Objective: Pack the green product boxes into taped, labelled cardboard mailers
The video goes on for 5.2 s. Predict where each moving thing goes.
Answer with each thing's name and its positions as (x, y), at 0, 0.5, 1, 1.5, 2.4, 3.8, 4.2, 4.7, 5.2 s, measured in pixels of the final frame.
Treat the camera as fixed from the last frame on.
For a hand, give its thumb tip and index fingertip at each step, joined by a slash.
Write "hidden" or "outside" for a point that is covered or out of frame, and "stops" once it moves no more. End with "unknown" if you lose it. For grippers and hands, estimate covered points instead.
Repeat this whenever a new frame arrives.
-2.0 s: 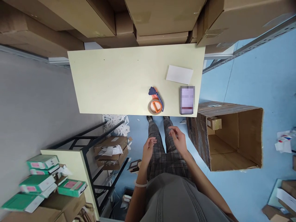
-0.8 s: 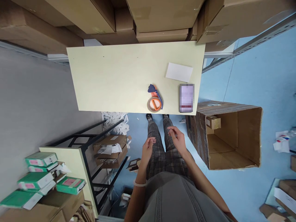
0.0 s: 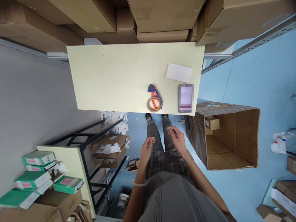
left hand: (152, 139)/(155, 140) (150, 140)/(152, 138) (108, 138)/(97, 124) outside outside outside outside outside outside
right hand: (171, 131)/(167, 130) (171, 131)/(167, 129) (158, 130)/(161, 112) (86, 158)/(80, 132) outside outside outside outside outside

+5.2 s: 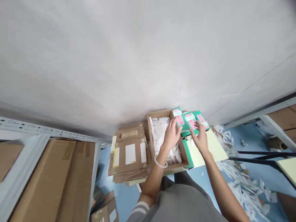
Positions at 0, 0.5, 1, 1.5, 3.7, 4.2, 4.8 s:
green product box: (191, 122) (189, 120) (205, 127) (254, 179) outside outside outside
left hand: (182, 128)/(179, 117) (196, 127)/(190, 120) (202, 138)/(197, 131) (259, 194)/(250, 174) unknown
right hand: (191, 130)/(195, 121) (191, 129)/(195, 120) (206, 132)/(213, 125) (264, 200)/(276, 183) outside outside outside

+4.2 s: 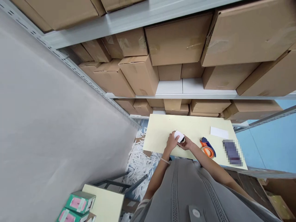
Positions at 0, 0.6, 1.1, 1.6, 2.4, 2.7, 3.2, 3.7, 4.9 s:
green product box: (179, 138) (182, 135) (182, 134) (178, 136) (184, 139) (179, 138) (180, 136) (180, 136) (178, 146)
left hand: (178, 137)/(176, 132) (179, 131)/(177, 125) (181, 136)/(177, 126) (182, 137)/(181, 128) (182, 134)/(182, 131) (172, 124)/(171, 124) (177, 131)/(179, 128) (180, 136)/(177, 131) (176, 139)/(177, 132)
right hand: (179, 135)/(179, 140) (182, 133)/(180, 128) (182, 138)/(180, 129) (185, 140)/(181, 129) (184, 138)/(181, 129) (182, 138)/(180, 129) (182, 139)/(181, 130) (182, 139)/(181, 130) (181, 137)/(177, 132)

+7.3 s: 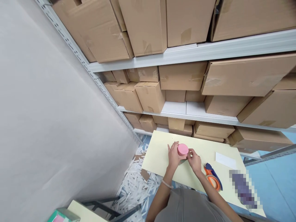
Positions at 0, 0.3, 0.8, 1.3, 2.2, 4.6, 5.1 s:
green product box: (184, 158) (183, 149) (182, 150) (182, 150) (182, 150) (182, 150) (180, 142)
pink bottle with steel lid: (183, 150) (172, 139) (174, 142) (193, 146) (186, 160) (198, 163) (192, 145)
left hand: (186, 156)/(181, 146) (172, 139)/(164, 134) (156, 137)/(161, 134) (182, 147)/(196, 153) (195, 164)/(194, 175) (202, 174)/(202, 157) (183, 157)/(180, 144)
right hand: (189, 153)/(187, 152) (188, 147)/(188, 145) (184, 149)/(184, 141) (190, 146)/(192, 139) (197, 174)/(181, 153) unknown

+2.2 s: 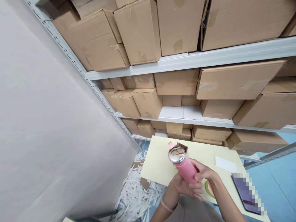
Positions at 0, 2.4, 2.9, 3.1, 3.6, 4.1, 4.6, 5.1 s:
green product box: (182, 148) (182, 148) (178, 148) (182, 155) (183, 155) (185, 155) (187, 152) (187, 150)
pink bottle with steel lid: (185, 166) (197, 168) (191, 150) (184, 144) (185, 154) (186, 154) (187, 152) hidden
left hand: (194, 169)/(193, 182) (201, 181)/(201, 162) (182, 162)/(179, 150) (183, 156)/(176, 143) (183, 162)/(183, 153) (183, 160)/(185, 152) (191, 160)/(186, 145) (189, 153)/(187, 148)

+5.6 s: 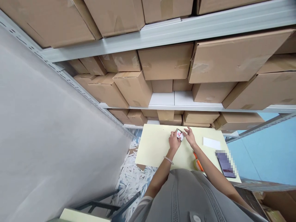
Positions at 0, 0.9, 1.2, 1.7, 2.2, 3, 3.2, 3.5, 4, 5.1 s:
green product box: (179, 136) (179, 137) (178, 138) (178, 139) (178, 137) (158, 132) (150, 129) stops
left hand: (180, 139)/(178, 130) (179, 141)/(177, 132) (178, 142)/(176, 134) (176, 142)/(176, 137) (177, 146)/(175, 138) (165, 156)/(167, 154) (158, 159)/(160, 159) (157, 160)/(160, 159) (160, 159)/(163, 158) unknown
right hand: (183, 132)/(186, 127) (178, 137)/(177, 131) (177, 137)/(177, 130) (177, 137)/(178, 130) (174, 139)/(177, 131) (156, 131)/(154, 125) (148, 130)/(147, 125) (145, 132)/(144, 125) (150, 137)/(151, 130) outside

